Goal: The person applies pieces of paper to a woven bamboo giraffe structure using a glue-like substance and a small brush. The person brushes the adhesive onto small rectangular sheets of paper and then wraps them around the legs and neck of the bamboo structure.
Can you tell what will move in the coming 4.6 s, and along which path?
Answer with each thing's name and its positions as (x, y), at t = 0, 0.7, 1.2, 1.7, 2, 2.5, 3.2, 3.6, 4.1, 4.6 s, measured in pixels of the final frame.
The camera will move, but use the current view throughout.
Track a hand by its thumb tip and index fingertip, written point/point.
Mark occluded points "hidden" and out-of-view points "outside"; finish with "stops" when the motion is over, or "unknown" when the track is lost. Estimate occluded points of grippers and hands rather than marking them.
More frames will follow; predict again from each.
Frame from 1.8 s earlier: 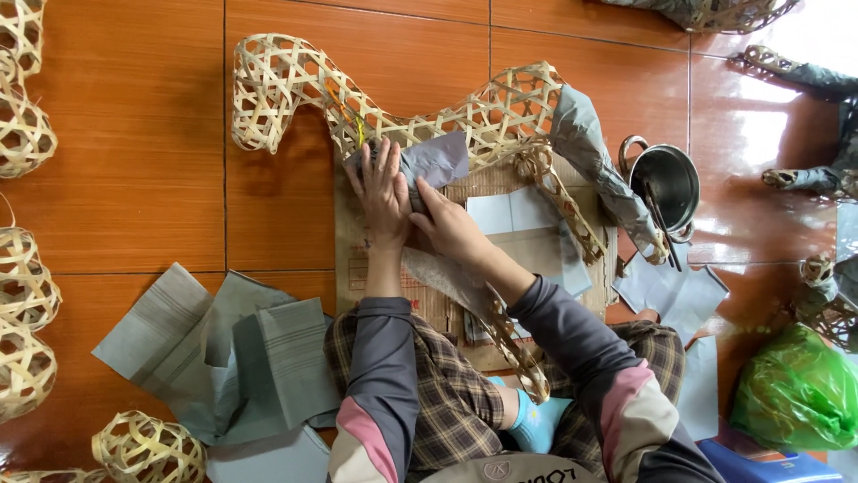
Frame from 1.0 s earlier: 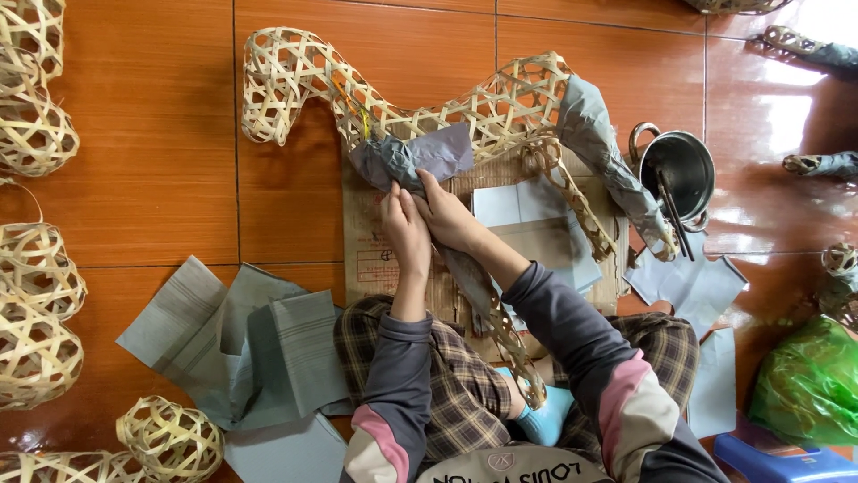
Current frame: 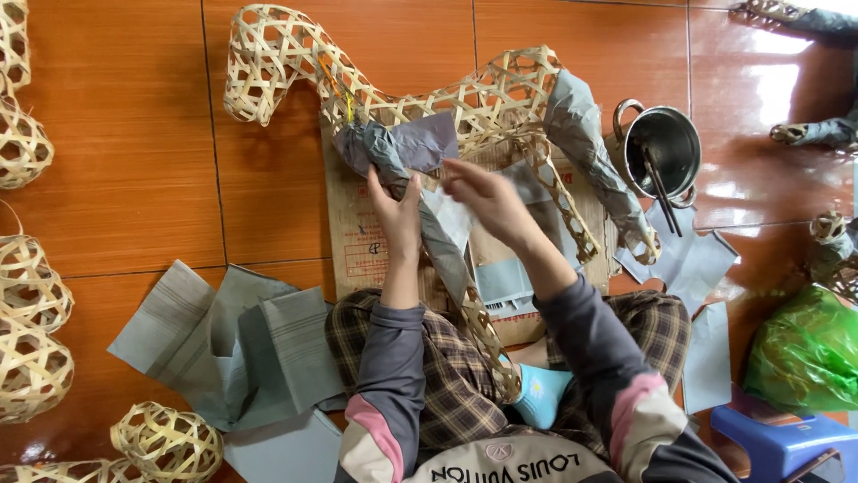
woven bamboo giraffe frame: (410, 121) (403, 109) (395, 86) (396, 82) (398, 95) (410, 76) outside (266, 66) (278, 66) (278, 66)
grey and brown paper sheet: (434, 221) (419, 219) (397, 179) (410, 192) (409, 213) (413, 162) (563, 152) (434, 179) (507, 213) (507, 213)
grey and brown paper sheet: (507, 248) (507, 248) (507, 248) (507, 248) (507, 248) (507, 248) (507, 248) (507, 248) (506, 209) (519, 206)
left hand: (412, 172)/(365, 164) (404, 164)/(357, 164) (379, 169)/(336, 169) (405, 175)/(377, 175) (407, 177)/(418, 177) (420, 205)/(368, 197) (446, 246)/(431, 177) (400, 176)/(382, 162) (473, 249)/(455, 242) (488, 236)/(470, 238)
right hand: (459, 181)/(448, 161) (415, 205)/(406, 185) (389, 203)/(387, 166) (426, 234)/(430, 215) (427, 248)/(422, 248) (508, 279)/(485, 244) (521, 259)/(518, 241) (523, 278)/(518, 269) (502, 260)/(500, 233) (514, 239)/(512, 237)

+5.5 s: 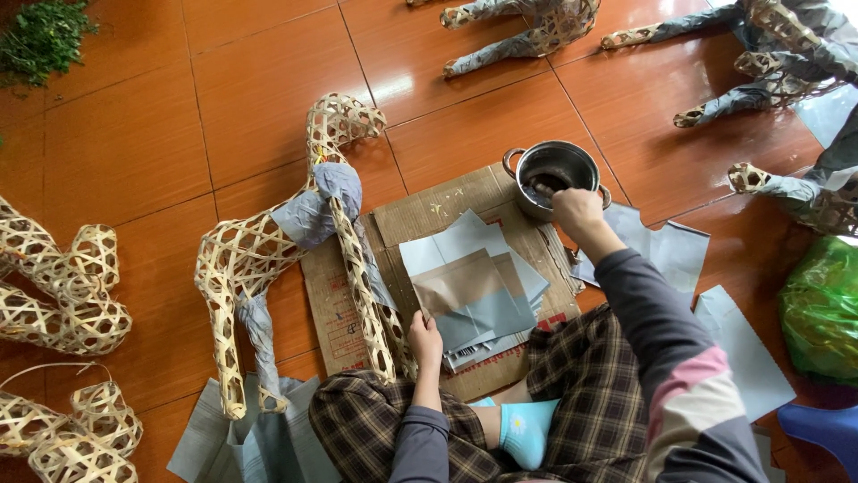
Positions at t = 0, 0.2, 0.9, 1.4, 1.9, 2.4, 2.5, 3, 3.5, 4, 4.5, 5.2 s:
long dark glue brush: (548, 192) (561, 213) (519, 269) (436, 277) (463, 358) (538, 339) (562, 295) (573, 233) (510, 339) (445, 290) (517, 350) (464, 360)
grey and brown paper sheet: (456, 284) (456, 286) (456, 284) (457, 283) (453, 286) (459, 294) (460, 294) (472, 304) (446, 299) stops
left hand: (431, 320)/(424, 314) (430, 321)/(423, 316) (430, 316)/(429, 313) (436, 320)/(436, 317) (431, 322)/(439, 322) (445, 326)/(444, 325) (441, 331)/(442, 331) (453, 351)/(449, 346) (441, 341)/(432, 335) (438, 347)/(427, 336) (437, 345)/(426, 334) (429, 341)/(433, 338)
right hand: (567, 209)/(567, 214) (570, 222)/(580, 225) (552, 308)/(543, 299) (469, 317)/(452, 288) (499, 404)/(485, 374) (568, 387)/(560, 363) (590, 342)/(585, 320) (571, 249)/(565, 261) (550, 367)/(536, 346) (482, 336)/(465, 306) (561, 394)/(538, 360) (510, 397)/(490, 367)

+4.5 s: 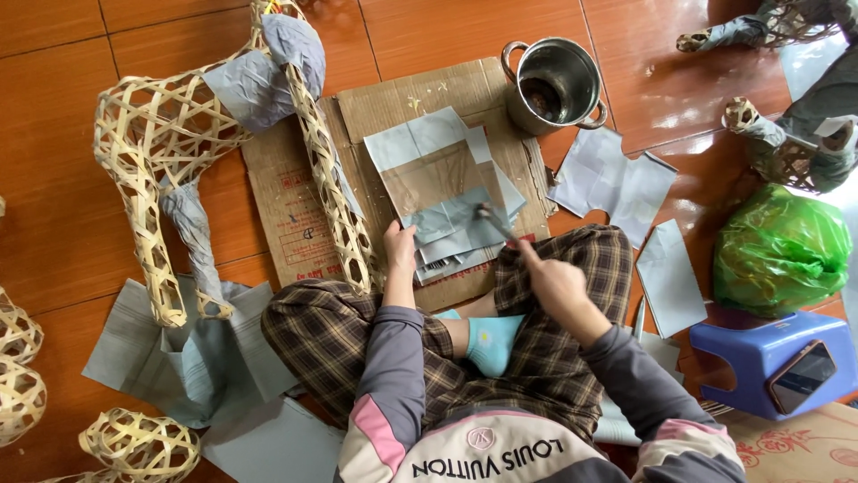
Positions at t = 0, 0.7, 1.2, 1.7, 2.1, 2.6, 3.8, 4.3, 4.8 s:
long dark glue brush: (503, 229) (449, 233) (398, 171) (408, 164) (429, 232) (459, 242) (549, 97) (571, 101) (571, 101)
grey and brown paper sheet: (430, 181) (421, 181) (415, 178) (417, 176) (417, 179) (416, 177) (414, 165) (426, 169) (526, 218)
left hand: (416, 223)/(403, 213) (403, 222)/(407, 220) (397, 226)/(402, 226) (400, 224)/(404, 224) (399, 223)/(408, 221) (396, 224)/(406, 222) (410, 212)/(419, 214) (402, 201)/(405, 203) (317, 163)/(338, 162)
right hand: (539, 272)/(521, 240) (491, 272)/(475, 244) (440, 205)/(425, 179) (438, 207)/(425, 178) (461, 268)/(449, 242) (494, 281)/(488, 259) (559, 141)/(561, 150) (448, 184)/(442, 178) (550, 236)/(547, 234)

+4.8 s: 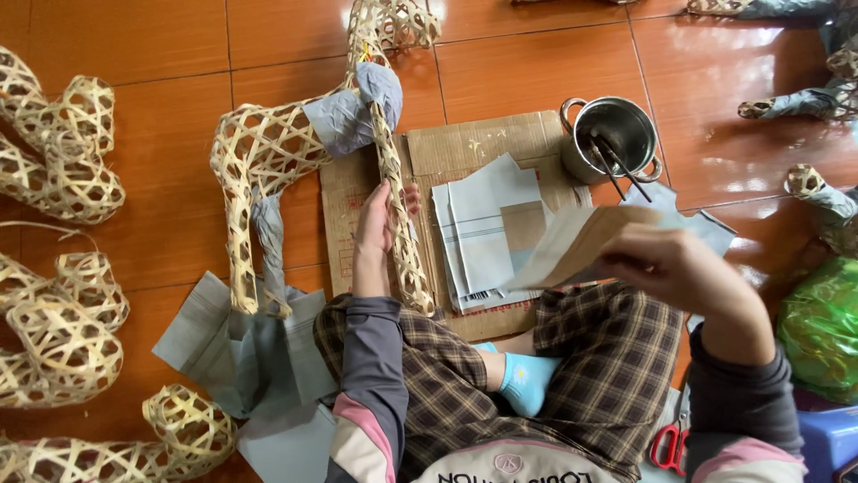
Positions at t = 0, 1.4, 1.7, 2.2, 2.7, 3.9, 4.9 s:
woven bamboo giraffe frame: (311, 134) (385, 167) (389, 166) (382, 162) (374, 162) (361, 156) (344, 171)
grey and brown paper sheet: (579, 244) (446, 205) (448, 212) (446, 213) (444, 222) (443, 204) (435, 212)
left hand: (390, 182)/(407, 183) (410, 211)/(408, 216) (412, 214)/(414, 219) (410, 216)/(409, 222) (446, 142)/(429, 131) (436, 143)/(410, 122) (427, 205)/(431, 209)
right hand: (602, 263)/(599, 261) (459, 121)/(464, 115) (448, 144)/(454, 128) (434, 152)/(452, 113) (435, 163)/(446, 129) (484, 197)/(450, 226) (449, 192)/(443, 185)

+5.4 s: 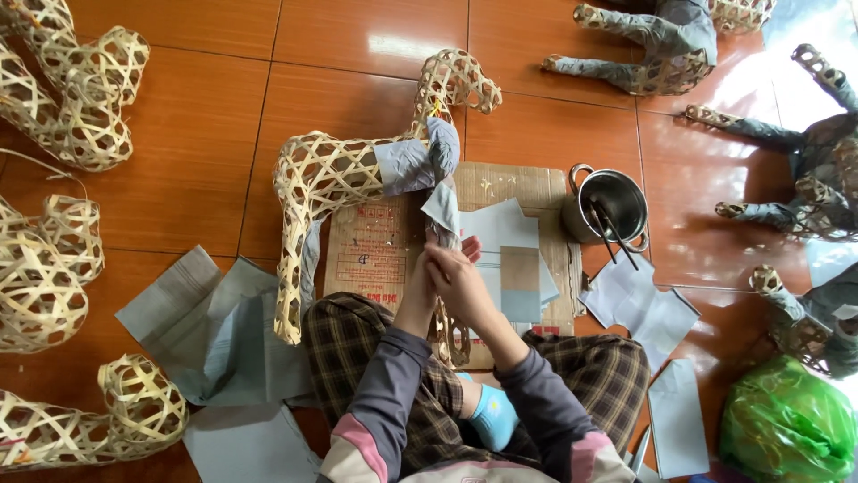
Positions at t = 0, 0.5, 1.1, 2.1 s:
woven bamboo giraffe frame: (375, 169) (377, 160) (385, 162) (362, 120)
grey and brown paper sheet: (445, 221) (436, 226) (447, 236) (418, 166)
grey paper sheet with brown patch: (503, 282) (503, 282) (503, 282) (490, 251)
left hand: (446, 227)/(465, 227) (463, 264)/(462, 277) (473, 266)/(468, 280) (460, 271)/(450, 281)
right hand: (445, 241)/(436, 224) (430, 200)/(456, 165) (421, 188)/(456, 152) (493, 260)/(496, 242)

